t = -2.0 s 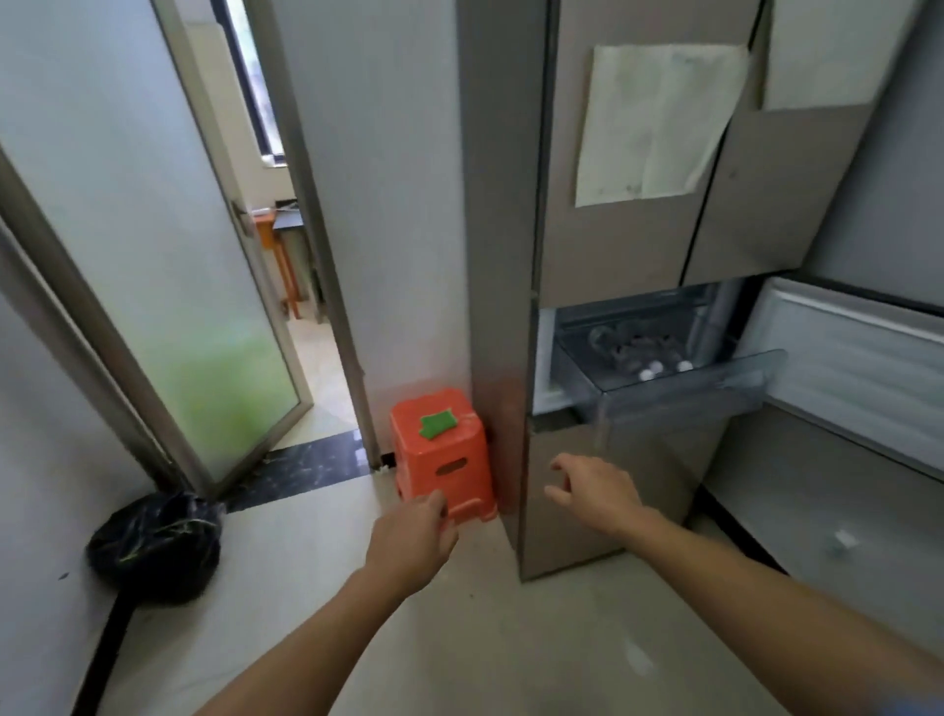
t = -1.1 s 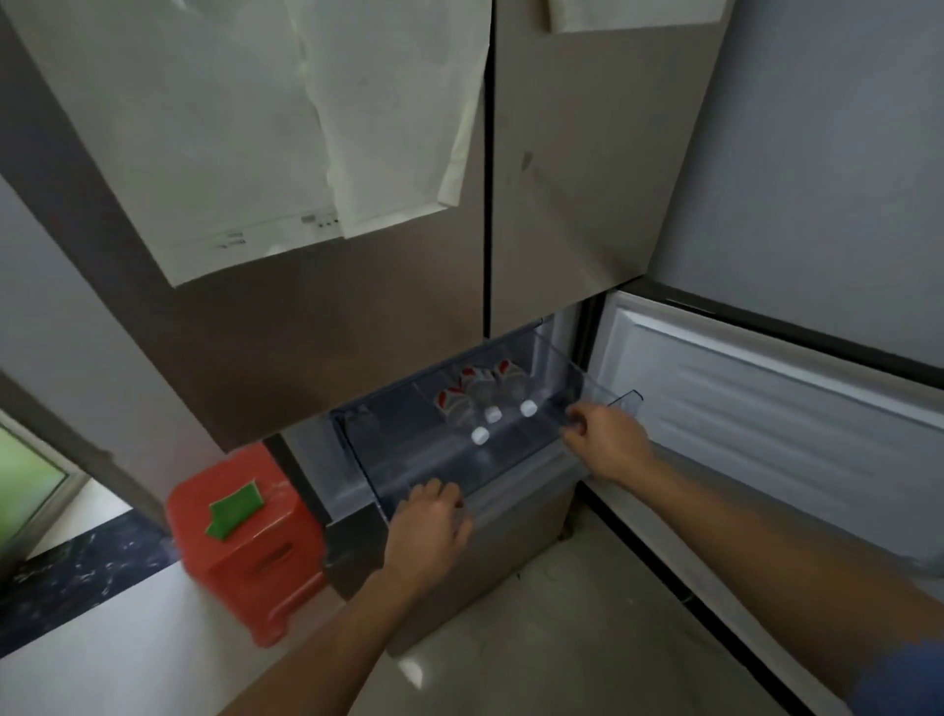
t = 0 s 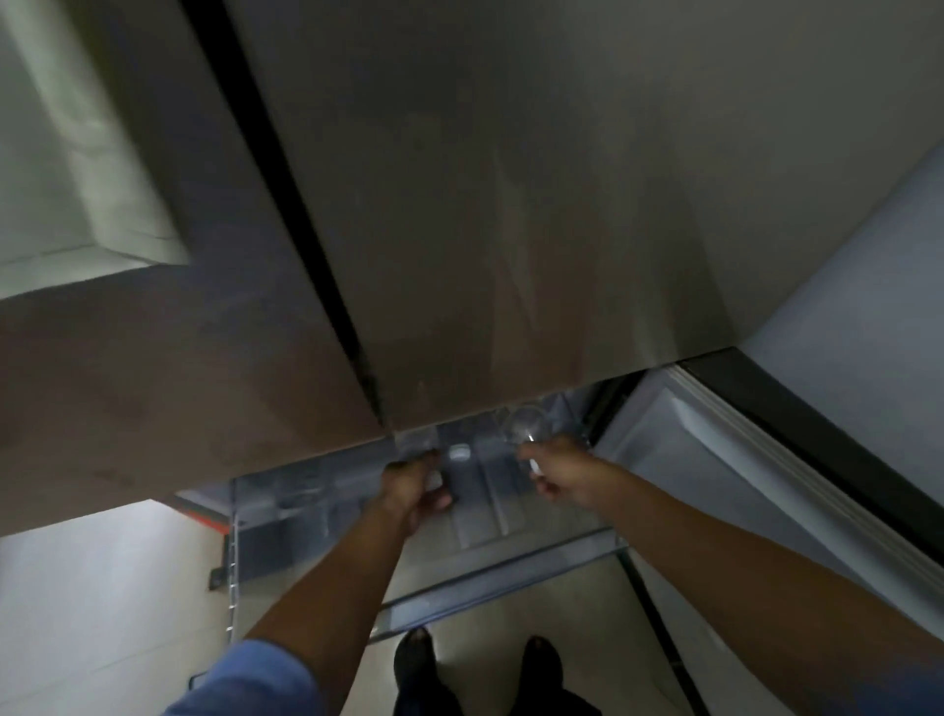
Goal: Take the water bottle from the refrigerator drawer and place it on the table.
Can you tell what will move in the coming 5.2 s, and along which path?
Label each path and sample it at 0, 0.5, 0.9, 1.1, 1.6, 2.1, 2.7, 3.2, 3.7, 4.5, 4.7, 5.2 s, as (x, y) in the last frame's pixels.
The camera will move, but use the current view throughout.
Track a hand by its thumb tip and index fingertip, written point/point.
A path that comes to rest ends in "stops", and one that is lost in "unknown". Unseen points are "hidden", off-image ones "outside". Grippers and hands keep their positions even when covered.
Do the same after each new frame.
clear water bottle with red label: (420, 450) (366, 446) (379, 507) (323, 602) hidden hidden hidden hidden hidden hidden hidden hidden
clear water bottle with red label: (527, 431) (526, 404) (524, 430) (517, 493) outside hidden hidden hidden hidden hidden hidden hidden
left hand: (442, 460)/(443, 466) (387, 443)/(373, 459) (311, 502)/(305, 510) (217, 653)/(214, 642) unknown
right hand: (518, 452)/(526, 462) (530, 411)/(530, 429) (562, 430)/(550, 447) (570, 492)/(552, 511) outside unknown

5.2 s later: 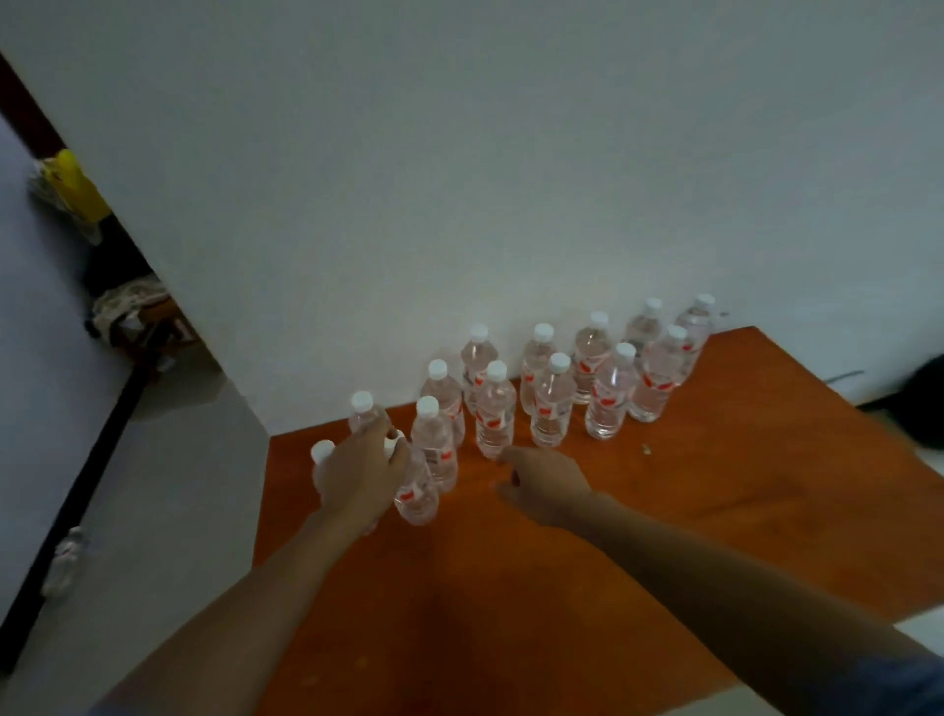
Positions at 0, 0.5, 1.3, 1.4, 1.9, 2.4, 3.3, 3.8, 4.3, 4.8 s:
left hand: (404, 432)/(396, 436) (904, 693)/(874, 680) outside outside unknown
right hand: (493, 480)/(492, 456) outside unknown

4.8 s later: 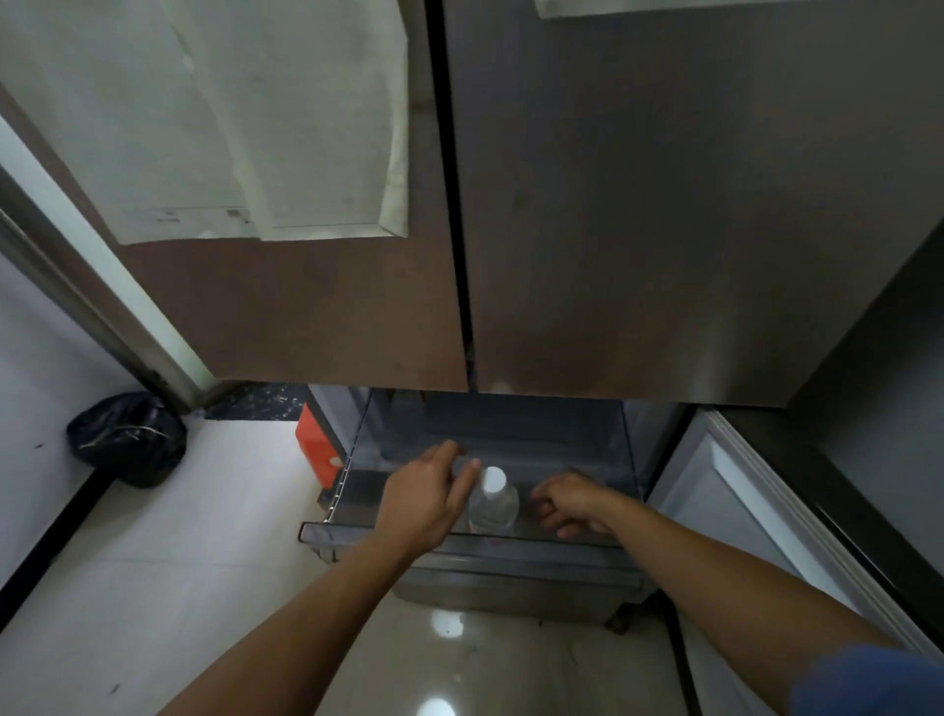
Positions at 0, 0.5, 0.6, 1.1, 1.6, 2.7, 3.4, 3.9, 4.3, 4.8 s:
clear water bottle with red label: (493, 505) (448, 497) (416, 494) (322, 484) (338, 489) (371, 495) (347, 485) outside hidden hidden
clear water bottle with red label: (383, 434) (383, 434) (383, 434) (383, 434) (420, 442) (514, 507) (495, 483) outside hidden hidden
left hand: (477, 459)/(467, 450) (450, 452)/(429, 449) (413, 444)/(396, 440) (310, 448)/(300, 448) (348, 456)/(334, 456) (378, 452)/(362, 450) (305, 420)/(280, 424) outside unknown
right hand: (539, 491)/(529, 501) (531, 474)/(532, 483) (503, 467)/(506, 477) (361, 424)/(390, 437) (433, 475)/(451, 456) (460, 482)/(468, 466) (466, 429)/(489, 431) outside unknown

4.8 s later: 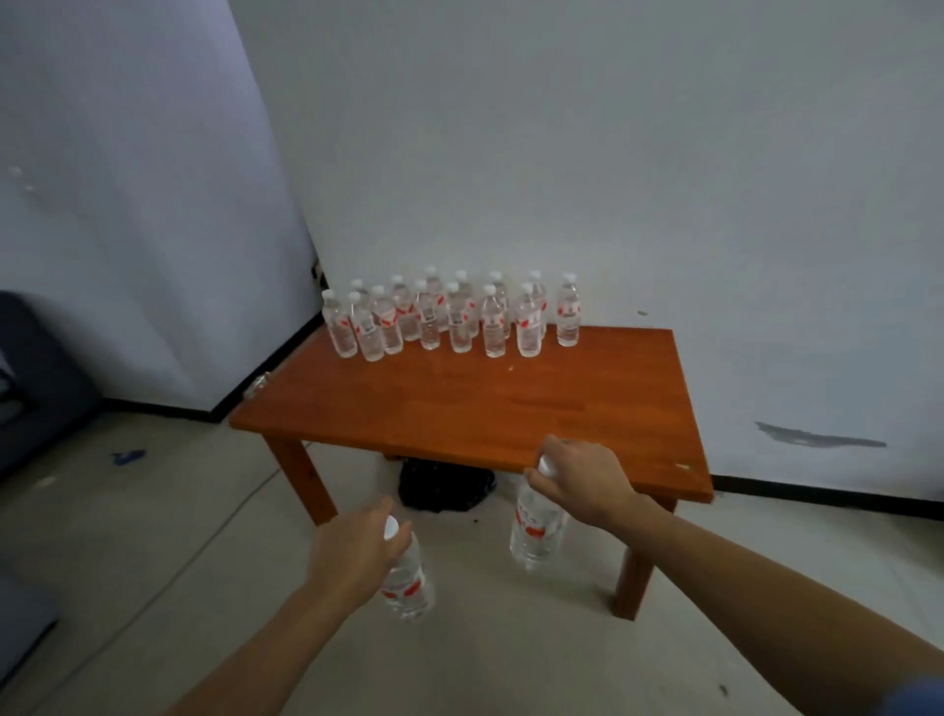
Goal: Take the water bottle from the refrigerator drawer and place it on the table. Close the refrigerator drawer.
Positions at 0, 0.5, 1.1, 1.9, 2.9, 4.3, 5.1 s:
clear water bottle with red label: (403, 573) (362, 428) (386, 321) (381, 304) hidden hidden hidden
clear water bottle with red label: (538, 518) (450, 396) (434, 320) (421, 308) hidden hidden hidden
left hand: (410, 515)/(392, 526) (370, 378)/(356, 385) (391, 294)/(388, 295) (398, 283)/(403, 279) (459, 575)/(478, 572) unknown
right hand: (524, 466)/(547, 464) (436, 359)/(450, 358) (427, 297)/(435, 296) (424, 302)/(441, 289) outside unknown

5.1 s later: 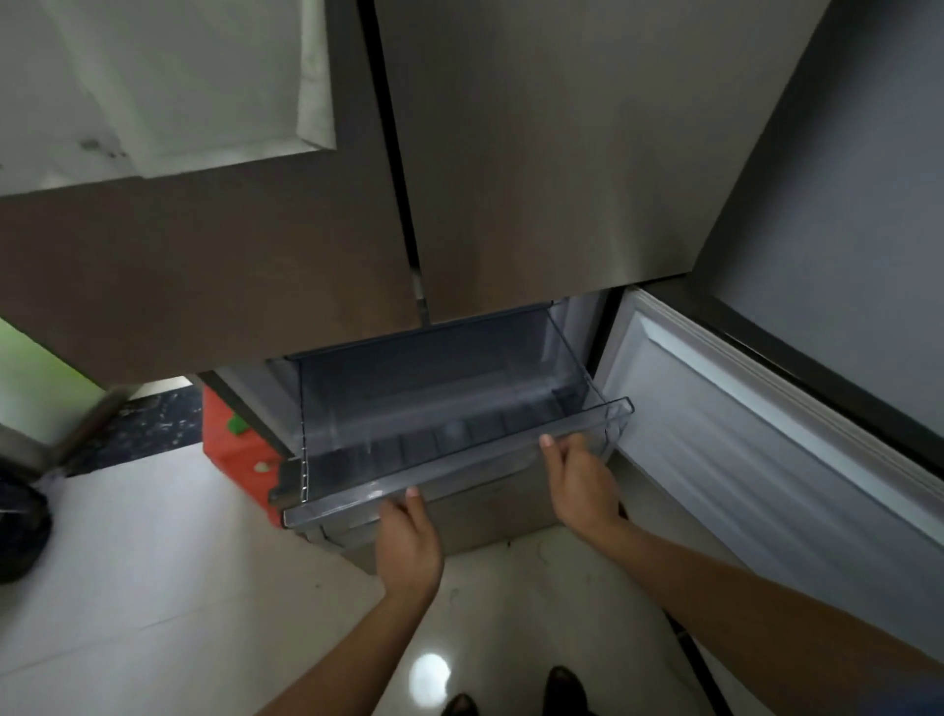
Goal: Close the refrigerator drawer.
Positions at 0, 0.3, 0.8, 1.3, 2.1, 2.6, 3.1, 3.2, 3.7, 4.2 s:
clear plastic refrigerator drawer: (450, 421) (438, 392) (432, 368) (430, 360) (414, 368) (414, 368) (414, 368) (414, 368) (414, 368) hidden
refrigerator compartment door with white lining: (782, 465) (782, 465) (782, 465) (782, 465) (806, 509) (792, 552) (531, 547) (484, 540) (453, 432) (454, 402)
left hand: (405, 478)/(421, 516) (365, 418)/(380, 438) (373, 364)/(387, 386) (387, 370)/(383, 375) (556, 459)/(542, 473) (536, 700)/(513, 701) outside outside (102, 574)/(152, 540) (203, 413)/(165, 405)
right hand: (548, 437)/(556, 464) (524, 375)/(528, 408) (497, 344)/(501, 353) (488, 345)/(498, 338) (851, 375)/(861, 352) outside (586, 627)/(605, 638) (517, 620)/(534, 615) (381, 471)/(399, 491) (360, 394)/(390, 429)

